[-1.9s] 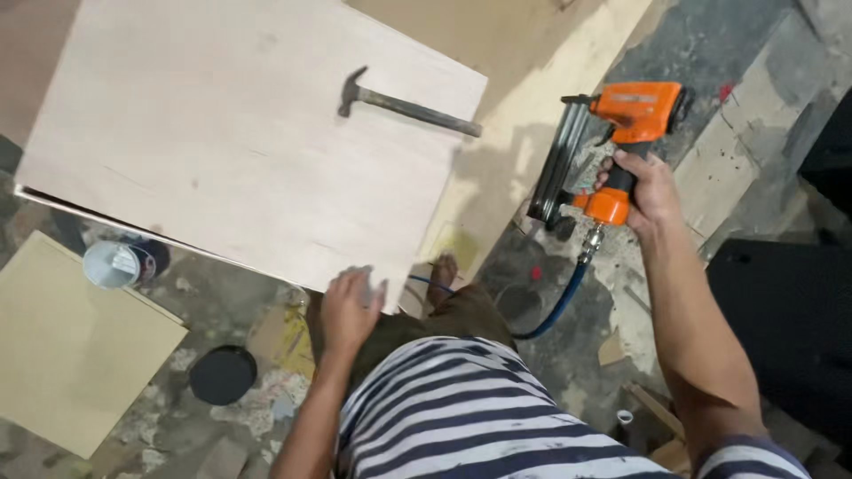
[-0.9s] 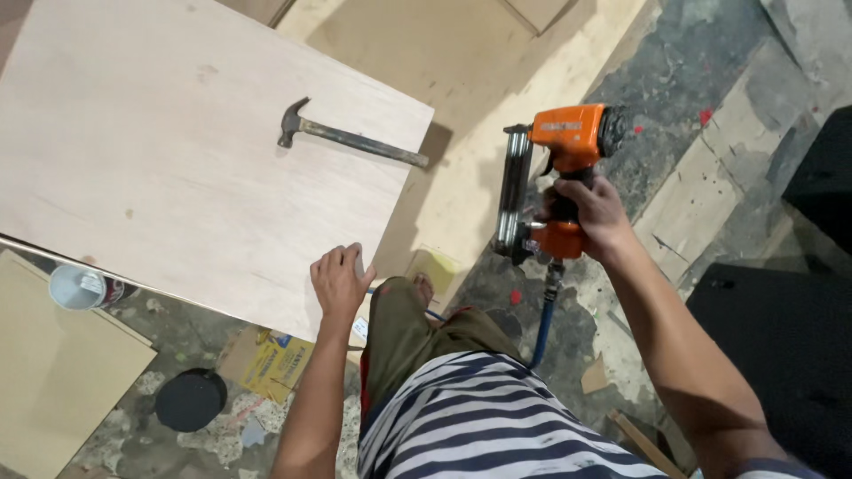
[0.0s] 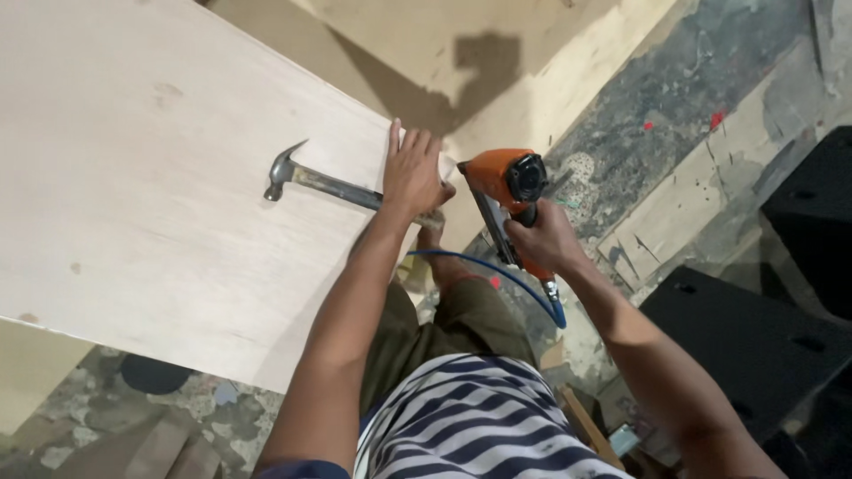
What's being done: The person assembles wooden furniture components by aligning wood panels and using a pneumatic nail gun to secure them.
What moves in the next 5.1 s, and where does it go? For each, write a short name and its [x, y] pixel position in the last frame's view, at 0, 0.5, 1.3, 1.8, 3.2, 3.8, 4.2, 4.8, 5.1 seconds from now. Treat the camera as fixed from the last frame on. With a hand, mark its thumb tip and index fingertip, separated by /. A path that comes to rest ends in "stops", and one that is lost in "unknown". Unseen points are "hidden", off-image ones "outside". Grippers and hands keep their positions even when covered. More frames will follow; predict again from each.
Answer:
orange pneumatic nail gun: [509, 196] [505, 196] [498, 194] [552, 193] [673, 174] [523, 257] [512, 191] [533, 189] [521, 182]
claw hammer: [335, 188] [335, 188] [335, 188] [308, 206] [584, 228] stops
left hand: [449, 189]/[437, 148] [451, 186]/[441, 152] [429, 174]/[422, 149] [376, 251]/[376, 232] [347, 225]/[352, 227] [351, 179]/[342, 180] [470, 187]/[433, 160] [504, 184]/[474, 153] [494, 177]/[464, 145]
right hand: [509, 226]/[513, 232] [507, 228]/[510, 230] [507, 223]/[507, 224] [545, 221]/[548, 230] [653, 215]/[666, 232] [514, 289]/[513, 282] [503, 225]/[503, 225] [527, 223]/[525, 221] [518, 215]/[515, 212]

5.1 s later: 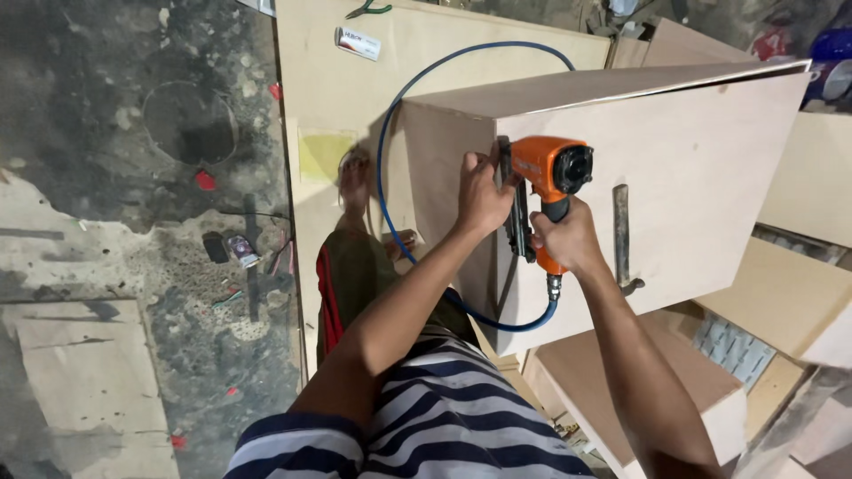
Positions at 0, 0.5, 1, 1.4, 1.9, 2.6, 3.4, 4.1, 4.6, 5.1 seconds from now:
orange pneumatic nail gun: [547, 186] [534, 174] [527, 174] [533, 158] [536, 173] [541, 187] [548, 206] [544, 208] [539, 216] [537, 216]
left hand: [522, 179]/[498, 143] [508, 167]/[486, 132] [501, 169]/[481, 138] [508, 151]/[488, 118] [508, 165]/[489, 135] [512, 173]/[493, 146] [521, 193]/[506, 184] [517, 198]/[503, 184] [512, 204]/[497, 191] [511, 204]/[497, 191]
right hand: [538, 219]/[536, 215] [521, 206]/[520, 200] [514, 207]/[510, 196] [517, 191]/[517, 185] [520, 203]/[518, 199] [524, 218]/[523, 212] [529, 233]/[529, 233] [525, 233]/[528, 234] [520, 243]/[522, 250] [524, 247]/[524, 250]

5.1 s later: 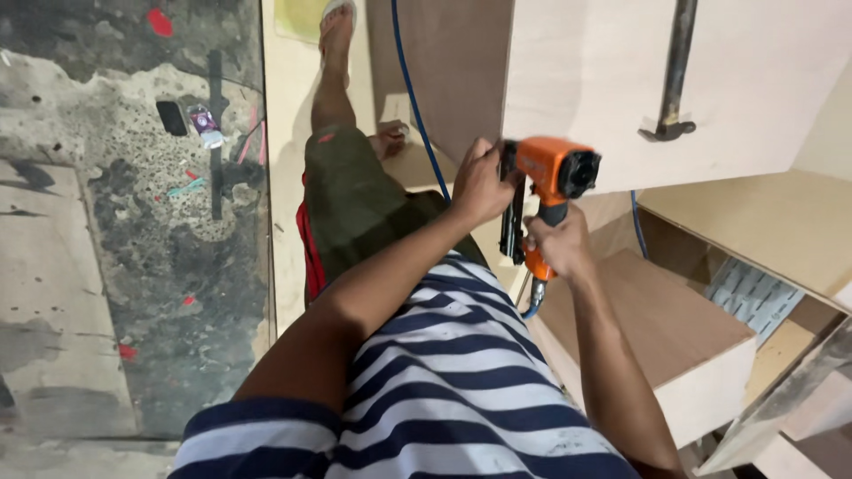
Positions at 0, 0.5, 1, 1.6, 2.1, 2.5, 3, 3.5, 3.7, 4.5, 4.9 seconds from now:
orange pneumatic nail gun: [549, 188] [550, 192] [547, 212] [555, 207] [587, 203] [636, 201] [606, 255] [617, 254] [640, 263] [757, 278] [671, 268]
large pale plywood panel: [672, 56] [672, 56] [672, 56] [672, 56] [672, 56] [672, 56] [672, 56] [672, 56] [672, 56] [672, 56] outside
left hand: [521, 174]/[506, 159] [519, 177]/[509, 161] [516, 197]/[505, 173] [521, 189]/[510, 159] [457, 164]/[447, 151] [313, 171]/[301, 168] [309, 268]/[306, 272] [251, 234]/[258, 220] [345, 232]/[340, 221] outside outside
right hand: [532, 220]/[532, 223] [526, 220]/[527, 227] [523, 242]/[522, 255] [526, 233]/[526, 250] [553, 223]/[551, 241] [601, 219]/[607, 223] [587, 270]/[589, 274] [604, 274]/[606, 275] [631, 279]/[632, 280] [736, 323]/[732, 330] [640, 306]/[654, 315]

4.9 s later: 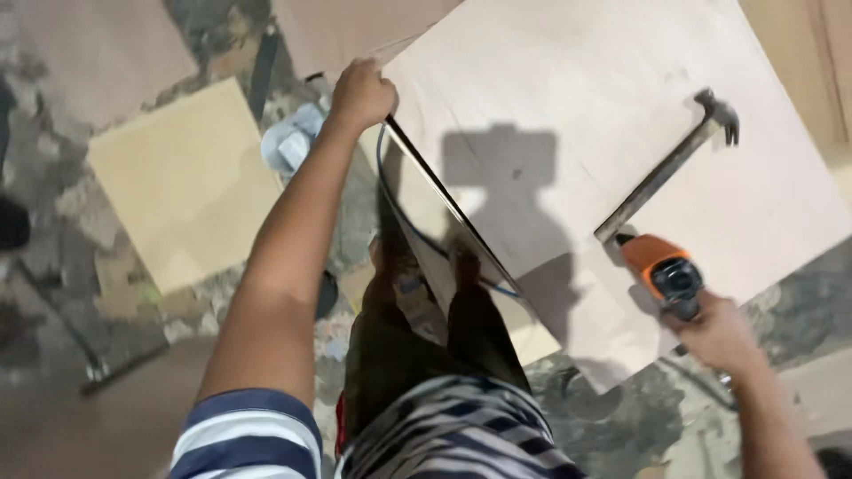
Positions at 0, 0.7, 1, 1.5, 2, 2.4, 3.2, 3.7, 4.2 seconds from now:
orange pneumatic nail gun: [664, 277] [680, 271] [673, 267] [662, 268] [659, 267] [660, 269] [572, 309] [608, 465] [605, 436]
large pale plywood panel: [612, 160] [558, 159] [563, 169] [557, 182] [545, 178] [527, 169] [493, 171] [501, 183] [498, 190]
left hand: [382, 89]/[379, 79] [381, 81]/[377, 79] [401, 73]/[391, 61] [380, 97]/[377, 52] [383, 115]/[372, 63] [386, 117]/[376, 59] [386, 112]/[375, 58] [372, 109]/[365, 62] [362, 103]/[372, 97]
right hand: [671, 323]/[687, 320] [665, 304]/[678, 319] [652, 302]/[669, 308] [646, 302]/[661, 296] [643, 305]/[657, 300] [640, 305]/[658, 308] [551, 350]/[556, 364] [573, 465]/[582, 462] [573, 452]/[578, 462]

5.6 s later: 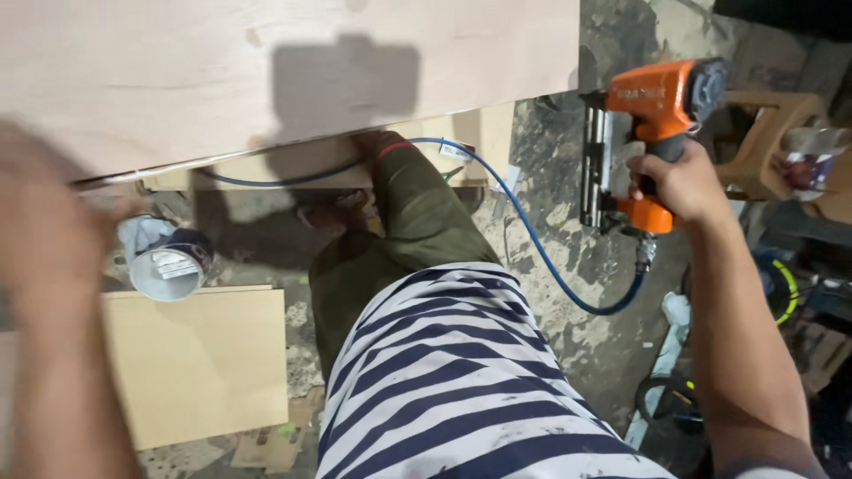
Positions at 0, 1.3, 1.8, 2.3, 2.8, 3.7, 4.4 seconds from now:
orange pneumatic nail gun: [650, 129] [648, 119] [535, 101] [487, 122] [475, 117] [477, 109] [592, 105]
large pale plywood panel: [306, 60] [305, 56] [313, 77] [319, 94] [319, 90] [309, 94] outside
left hand: [154, 198]/[68, 177] [43, 82]/outside unknown
right hand: [636, 162]/[645, 162] [625, 164]/[632, 157] [547, 160]/[563, 164] [511, 174]/[518, 174] [509, 166]/[496, 160] [505, 161]/[520, 153] [587, 159]/[595, 161]

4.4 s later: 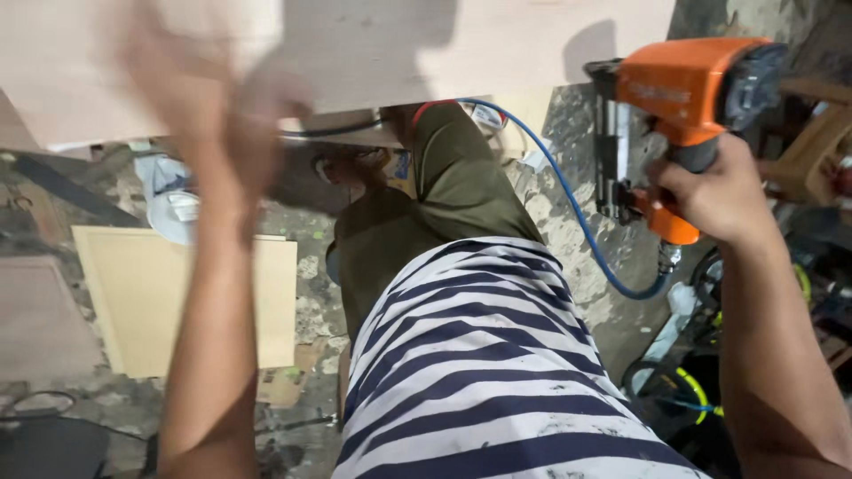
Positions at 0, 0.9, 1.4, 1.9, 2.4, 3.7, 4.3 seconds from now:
orange pneumatic nail gun: [676, 116] [707, 228] outside outside hidden hidden hidden
claw hammer: hidden outside outside outside outside [389, 150] [465, 273]
left hand: [296, 85]/[229, 71] [575, 59]/[564, 70] [482, 89]/[508, 53] [398, 91]/[418, 62] [390, 105]/[396, 67] [396, 95]/[424, 52] [493, 82]/[498, 85]
right hand: [654, 171]/[664, 175] [673, 252]/[679, 245] outside outside outside [395, 167]/[372, 165] [475, 283]/[440, 290]

